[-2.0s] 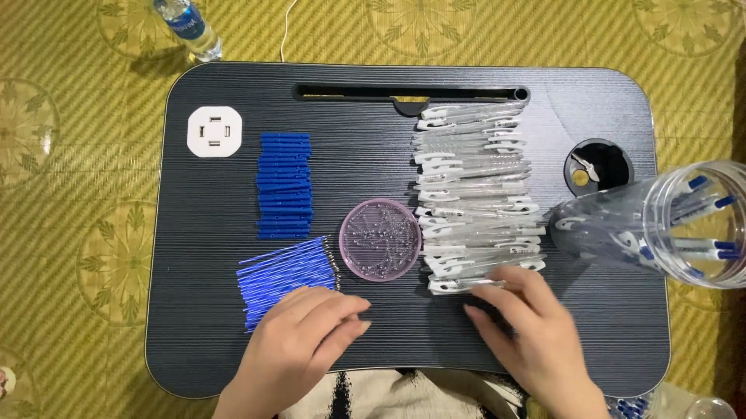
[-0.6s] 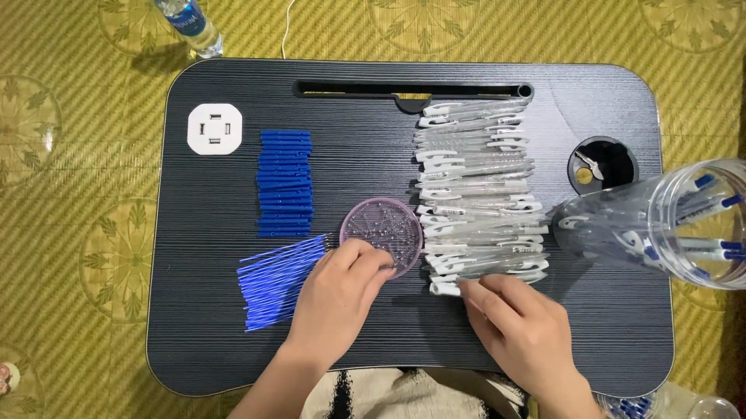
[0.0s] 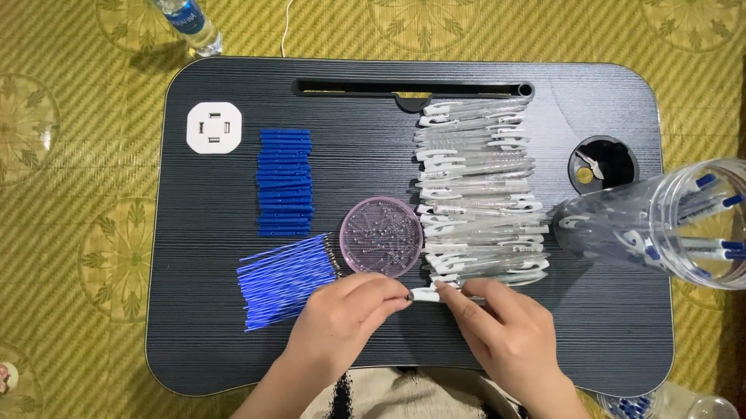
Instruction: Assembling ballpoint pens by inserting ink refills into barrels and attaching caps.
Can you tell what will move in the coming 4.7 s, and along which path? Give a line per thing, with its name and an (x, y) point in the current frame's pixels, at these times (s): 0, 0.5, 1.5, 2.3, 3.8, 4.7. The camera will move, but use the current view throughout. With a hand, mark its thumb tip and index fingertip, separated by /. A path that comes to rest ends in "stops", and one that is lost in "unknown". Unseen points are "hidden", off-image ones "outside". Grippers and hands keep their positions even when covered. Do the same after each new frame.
clear pen barrel with white clip: (457, 298) (481, 313) (454, 300) (449, 320) (448, 306) (443, 327)
thin blue ink refill: hidden hidden (343, 289) (433, 334) hidden hidden
blue pen cap: hidden hidden hidden hidden (386, 300) (387, 325)
left hand: (402, 307)/(403, 297) (328, 278)/(321, 263) (309, 298)/(307, 291) (375, 352)/(353, 296) (359, 314)/(365, 301) (370, 322)/(365, 314)
right hand: (457, 309)/(442, 286) (471, 311)/(481, 300) (450, 303)/(452, 293) (445, 330)/(447, 307) (443, 314)/(438, 292) (431, 333)/(435, 318)

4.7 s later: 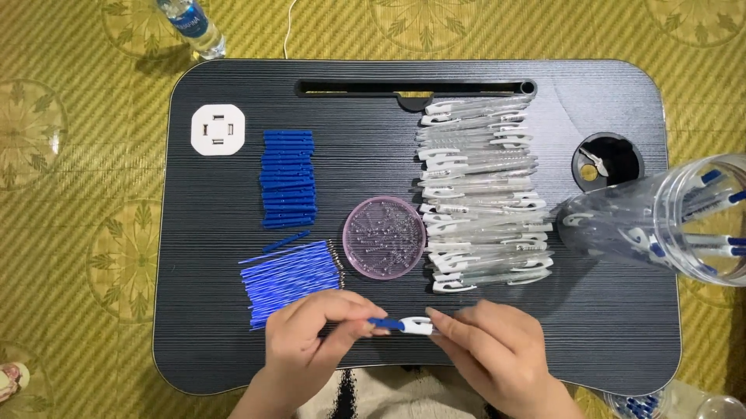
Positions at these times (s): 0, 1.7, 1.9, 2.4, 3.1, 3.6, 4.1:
clear pen barrel with white clip: (481, 282) (481, 282) (481, 282) (477, 295) (471, 300) (453, 303) (453, 302)
left hand: (370, 322)/(365, 314) (388, 358)/(405, 338) (386, 355)/(403, 335) (374, 270)/(374, 256) (401, 289)/(398, 282) (400, 311)/(406, 295) (394, 308)/(400, 292)
right hand: (432, 333)/(436, 318) outside/(741, 294) (697, 284)/(709, 284) (485, 300)/(484, 283) (477, 310)/(470, 291) (457, 314)/(451, 289) (460, 311)/(454, 288)

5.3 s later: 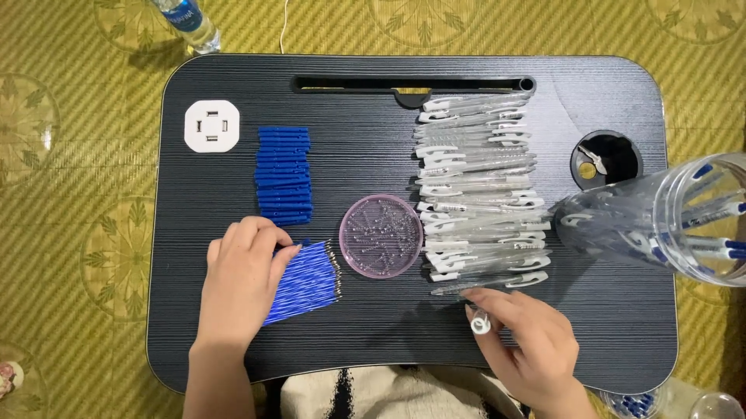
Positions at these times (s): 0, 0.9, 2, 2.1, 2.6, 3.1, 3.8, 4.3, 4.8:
clear pen barrel with white clip: (479, 318) (472, 319) (455, 301) (453, 302) (440, 312) (458, 310) (433, 335) (435, 335) (436, 329)
thin blue ink refill: (286, 248) (284, 252) (379, 302) (379, 302) (408, 314) hidden hidden hidden hidden
blue pen cap: (281, 241) hidden (341, 282) (340, 282) (362, 298) (264, 314) (371, 318) (370, 311) (394, 328)
left hand: (294, 250)/(285, 244) (294, 257)/(285, 256) (360, 310)/(344, 309) (358, 308)/(342, 308) (377, 323)/(369, 315) (303, 323)/(323, 308) (368, 319)/(354, 280) (374, 329)/(349, 307) (393, 336)/(387, 330)
right hand: (475, 315)/(480, 302) (474, 322)/(474, 302) (461, 299)/(461, 288) (460, 300)/(461, 289) (447, 312)/(443, 298) (462, 318)/(459, 295) (430, 342)/(425, 318) (436, 342)/(429, 317) (439, 327)/(435, 311)

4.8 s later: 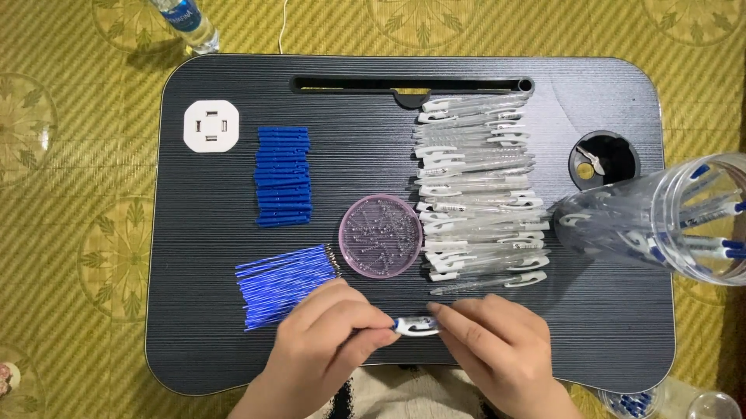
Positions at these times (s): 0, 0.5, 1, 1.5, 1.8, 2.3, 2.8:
clear pen barrel with white clip: (435, 326) (426, 370) (423, 344) (433, 365) (438, 355) (435, 360) (441, 364)
blue pen cap: (393, 325) (410, 364) (401, 355) (393, 347) (417, 348) hidden hidden
left hand: (391, 334)/(385, 328) (403, 366)/(449, 327) (416, 344)/(442, 291) (398, 352)/(384, 350) (414, 352)/(402, 350) (406, 353)/(377, 362) (432, 371)/(423, 348)
right hand: (437, 325)/(433, 309) (425, 373)/(404, 370) (423, 346)/(421, 332) (428, 383)/(424, 365) (424, 362)/(427, 340) (425, 359)/(429, 346) (438, 384)/(438, 341)

